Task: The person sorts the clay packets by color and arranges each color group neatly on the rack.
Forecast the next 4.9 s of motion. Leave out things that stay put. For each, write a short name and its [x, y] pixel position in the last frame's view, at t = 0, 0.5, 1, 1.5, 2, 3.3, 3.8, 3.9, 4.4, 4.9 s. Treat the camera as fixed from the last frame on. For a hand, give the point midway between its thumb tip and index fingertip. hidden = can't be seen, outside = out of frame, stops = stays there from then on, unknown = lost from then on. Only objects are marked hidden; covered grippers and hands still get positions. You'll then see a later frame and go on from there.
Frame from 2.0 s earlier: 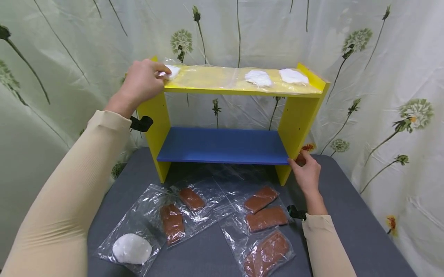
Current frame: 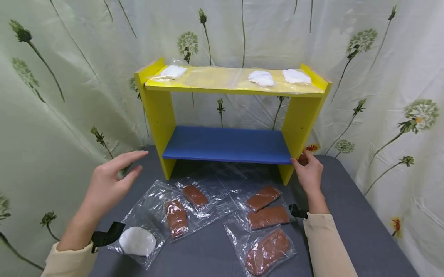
oval white clay packet: [137, 241] [137, 241] [137, 241] [140, 243] [140, 244] [142, 231] [142, 227] [142, 225] [147, 219] [151, 209]
left hand: [141, 161] [138, 203] [137, 227] [137, 239] [138, 245] [138, 234] [136, 229] [137, 227] [141, 218] [144, 208]

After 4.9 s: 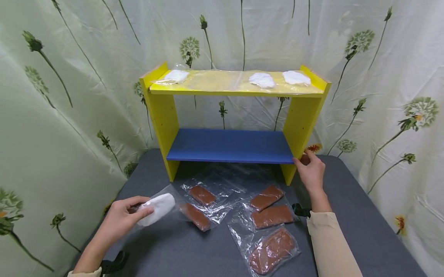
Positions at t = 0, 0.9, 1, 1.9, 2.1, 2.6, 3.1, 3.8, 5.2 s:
oval white clay packet: [156, 209] [165, 181] [169, 177] [200, 124] [206, 109] [206, 61] [204, 59] [212, 79] [214, 77]
left hand: [150, 209] [157, 182] [161, 178] [190, 124] [195, 109] [199, 62] [200, 61] [216, 83] [199, 66]

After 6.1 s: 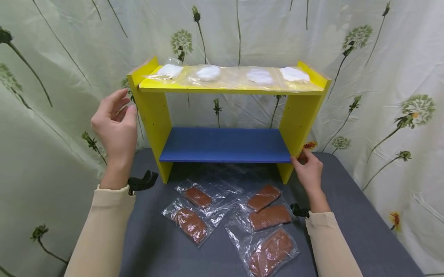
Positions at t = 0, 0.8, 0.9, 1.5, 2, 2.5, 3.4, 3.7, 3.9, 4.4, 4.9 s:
narrow brown clay packet: [263, 198] [263, 198] [263, 198] [263, 198] [263, 198] [263, 198] [263, 200] [262, 200] [260, 200] [257, 191] [254, 185]
left hand: [127, 94] [147, 141] [150, 143] [154, 146] stops
right hand: [294, 151] [293, 153] [293, 153] [293, 154] [297, 161] [282, 181] [267, 197] [267, 197] [266, 197] [265, 191] [263, 185]

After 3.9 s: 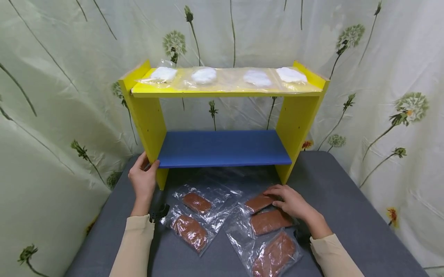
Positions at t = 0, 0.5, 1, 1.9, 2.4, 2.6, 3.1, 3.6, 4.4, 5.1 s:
narrow brown clay packet: [260, 202] [256, 194] [254, 188] [253, 159] [263, 131] [265, 135] [271, 140] [272, 141] [272, 140] [276, 141]
right hand: [266, 199] [265, 193] [263, 188] [265, 161] [271, 136] [271, 136] [269, 147] [262, 150] [266, 157] [264, 164]

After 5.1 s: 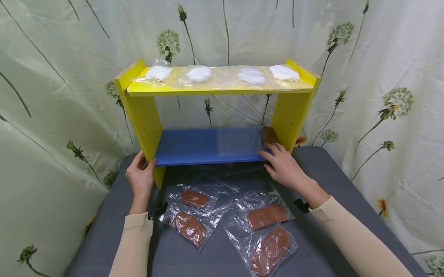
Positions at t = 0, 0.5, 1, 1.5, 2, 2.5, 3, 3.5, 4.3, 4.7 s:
rectangular brown clay packet: [267, 216] [267, 216] [267, 216] [265, 218] [264, 216] [262, 212] [258, 204] [258, 196] [249, 185] [242, 173]
right hand: [259, 160] [260, 186] [265, 210] [267, 220] [266, 217] [264, 212] [262, 205] [263, 198] [254, 187] [248, 174]

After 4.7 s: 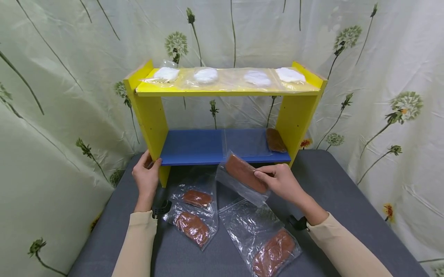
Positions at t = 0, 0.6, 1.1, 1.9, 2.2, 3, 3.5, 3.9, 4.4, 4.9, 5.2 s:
rectangular brown clay packet: [246, 174] [237, 144] [244, 127] [251, 141] stops
right hand: [253, 175] [245, 144] [247, 129] [252, 140] [248, 149] [250, 152] [252, 153] [259, 159] [265, 179] [267, 205] [266, 224]

